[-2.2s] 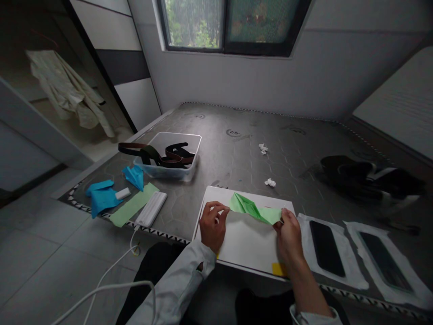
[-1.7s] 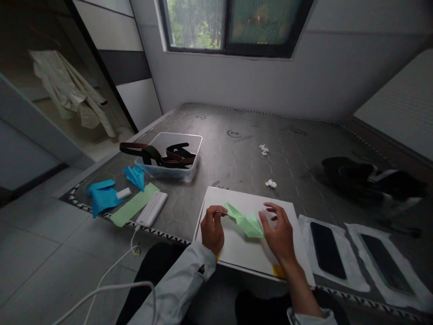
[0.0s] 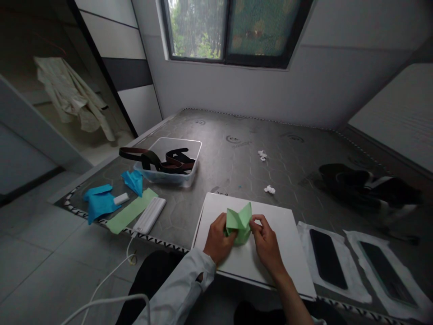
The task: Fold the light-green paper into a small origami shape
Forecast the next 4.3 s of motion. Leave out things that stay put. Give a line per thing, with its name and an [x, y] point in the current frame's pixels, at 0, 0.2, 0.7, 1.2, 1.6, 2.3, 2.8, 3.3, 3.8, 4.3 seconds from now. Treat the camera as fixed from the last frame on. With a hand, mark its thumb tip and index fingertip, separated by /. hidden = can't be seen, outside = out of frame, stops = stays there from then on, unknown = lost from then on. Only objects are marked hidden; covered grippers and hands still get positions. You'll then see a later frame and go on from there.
light-green origami paper: [239, 223] [237, 225] [242, 237] [241, 231] [244, 237] [255, 223] [247, 228] [255, 234] [254, 240] [252, 233]
left hand: [240, 227]/[238, 220] [234, 222]/[234, 221] [231, 216]/[229, 210] [231, 223]/[228, 210] [233, 223]/[229, 214] [224, 211]/[223, 208] [217, 210]/[214, 206] [233, 219]/[232, 215] [226, 216]/[226, 216] [223, 220]/[222, 224]
right hand: [250, 221]/[250, 223] [254, 219]/[253, 221] [264, 215]/[259, 219] [254, 231]/[249, 218] [255, 228]/[248, 217] [283, 214]/[278, 222] [270, 220]/[267, 211] [272, 225]/[274, 209] [279, 223]/[278, 222] [284, 219]/[281, 219]

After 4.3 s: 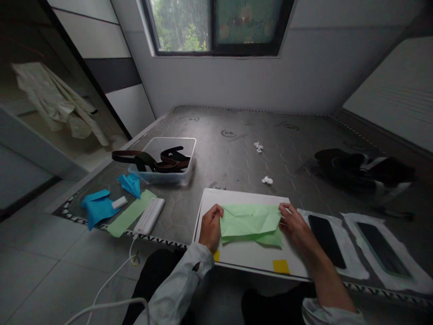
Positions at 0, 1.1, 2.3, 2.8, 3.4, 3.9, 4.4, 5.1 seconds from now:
light-green origami paper: [250, 224] [254, 223] [251, 221] [243, 217] [242, 224] [246, 238] [236, 215] [239, 206]
left hand: [221, 214]/[221, 218] [220, 218]/[222, 222] [235, 217]/[236, 219] [232, 216]/[230, 214] [237, 220]/[239, 216] [237, 219]/[236, 233] [220, 205]/[223, 212] [228, 210]/[230, 231]
right hand: [281, 207]/[278, 208] [276, 213]/[280, 195] [276, 206]/[278, 196] [256, 211]/[255, 203] [252, 215]/[251, 203] [250, 212]/[245, 215] [252, 219]/[247, 214] [240, 222]/[236, 218]

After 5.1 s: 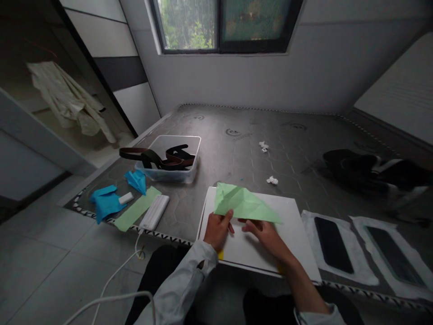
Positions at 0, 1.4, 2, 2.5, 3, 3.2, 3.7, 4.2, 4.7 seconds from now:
light-green origami paper: [244, 205] [256, 227] [250, 229] [251, 220] [253, 211] [248, 205] [238, 203] [234, 203] [242, 208]
left hand: [232, 209]/[234, 230] [238, 216]/[244, 221] [240, 214]/[243, 220] unknown
right hand: [245, 221]/[241, 217] [259, 227]/[252, 220] [254, 215]/[247, 218] unknown

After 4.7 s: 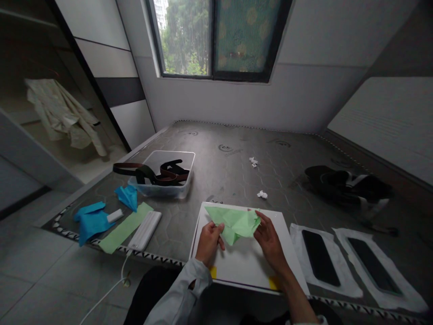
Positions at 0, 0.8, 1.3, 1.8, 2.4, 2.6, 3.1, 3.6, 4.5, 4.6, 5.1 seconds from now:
light-green origami paper: [234, 223] [239, 229] [236, 226] [244, 233] [238, 232] [239, 237] [241, 247] [246, 246] [240, 238] stops
left hand: [225, 223]/[225, 228] [234, 231]/[235, 235] [232, 228]/[232, 227] [231, 228]/[230, 227] [231, 226]/[231, 225] [231, 228]/[230, 227] [233, 229]/[235, 224] [234, 233]/[232, 219] [228, 224]/[226, 230] stops
right hand: [253, 229]/[254, 213] [251, 224]/[259, 211] [251, 227]/[258, 214] [264, 223]/[261, 214] [250, 231]/[251, 222] [245, 233]/[247, 229] [245, 234]/[241, 232] [249, 230]/[244, 226] [249, 227]/[246, 225] [249, 226]/[245, 225] [244, 231]/[239, 228]

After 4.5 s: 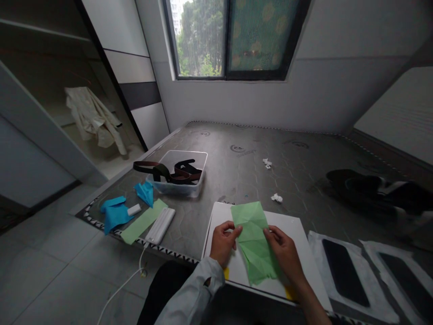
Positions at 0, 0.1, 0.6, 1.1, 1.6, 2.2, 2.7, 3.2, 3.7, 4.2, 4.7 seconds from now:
light-green origami paper: [254, 242] [255, 243] [253, 243] [258, 239] [267, 234] [268, 234] [267, 230] [265, 235] [265, 234] [264, 236] [249, 234]
left hand: [242, 226]/[239, 232] [241, 225]/[239, 231] [240, 225]/[239, 230] [246, 234]/[248, 235] [248, 236]/[244, 221] [246, 253]/[258, 241] [247, 237]/[246, 242] [251, 250]/[256, 245] [254, 248]/[252, 244] [247, 235]/[239, 223] [241, 227]/[235, 232]
right hand: [264, 230]/[260, 228] [264, 230]/[259, 228] [259, 235]/[253, 231] [260, 233]/[256, 231] [266, 227]/[264, 225] [270, 226]/[266, 225] [266, 229]/[264, 225] [262, 233]/[262, 223] [260, 236]/[257, 226] [256, 240]/[251, 245] [260, 233]/[266, 219]

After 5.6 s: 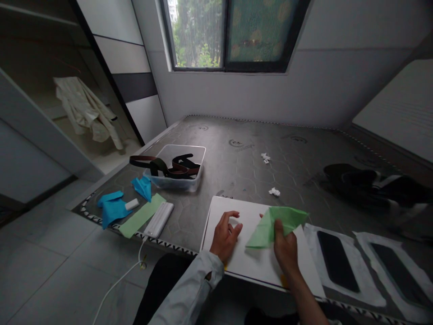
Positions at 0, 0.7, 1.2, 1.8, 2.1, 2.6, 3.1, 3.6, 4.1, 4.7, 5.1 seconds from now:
light-green origami paper: [275, 224] [261, 227] [262, 229] [259, 237] [263, 226] [260, 231] [259, 227] [256, 224] [252, 226] [248, 234] [242, 229]
left hand: [240, 223]/[239, 216] [242, 227]/[238, 208] [243, 240]/[251, 229] [248, 239]/[253, 240] [251, 238]/[250, 237] [247, 237]/[250, 239] [238, 234]/[247, 229] [248, 238]/[251, 237] [245, 229]/[239, 220] [245, 226]/[244, 216] [240, 220]/[243, 227]
right hand: [277, 218]/[264, 216] [267, 219]/[262, 222] [266, 220]/[262, 220] [257, 229]/[256, 229] [261, 223]/[258, 222] [258, 230]/[257, 223] [265, 223]/[262, 219] [259, 225]/[255, 223] [250, 236]/[247, 234] [254, 227]/[254, 235] [248, 229]/[247, 221]

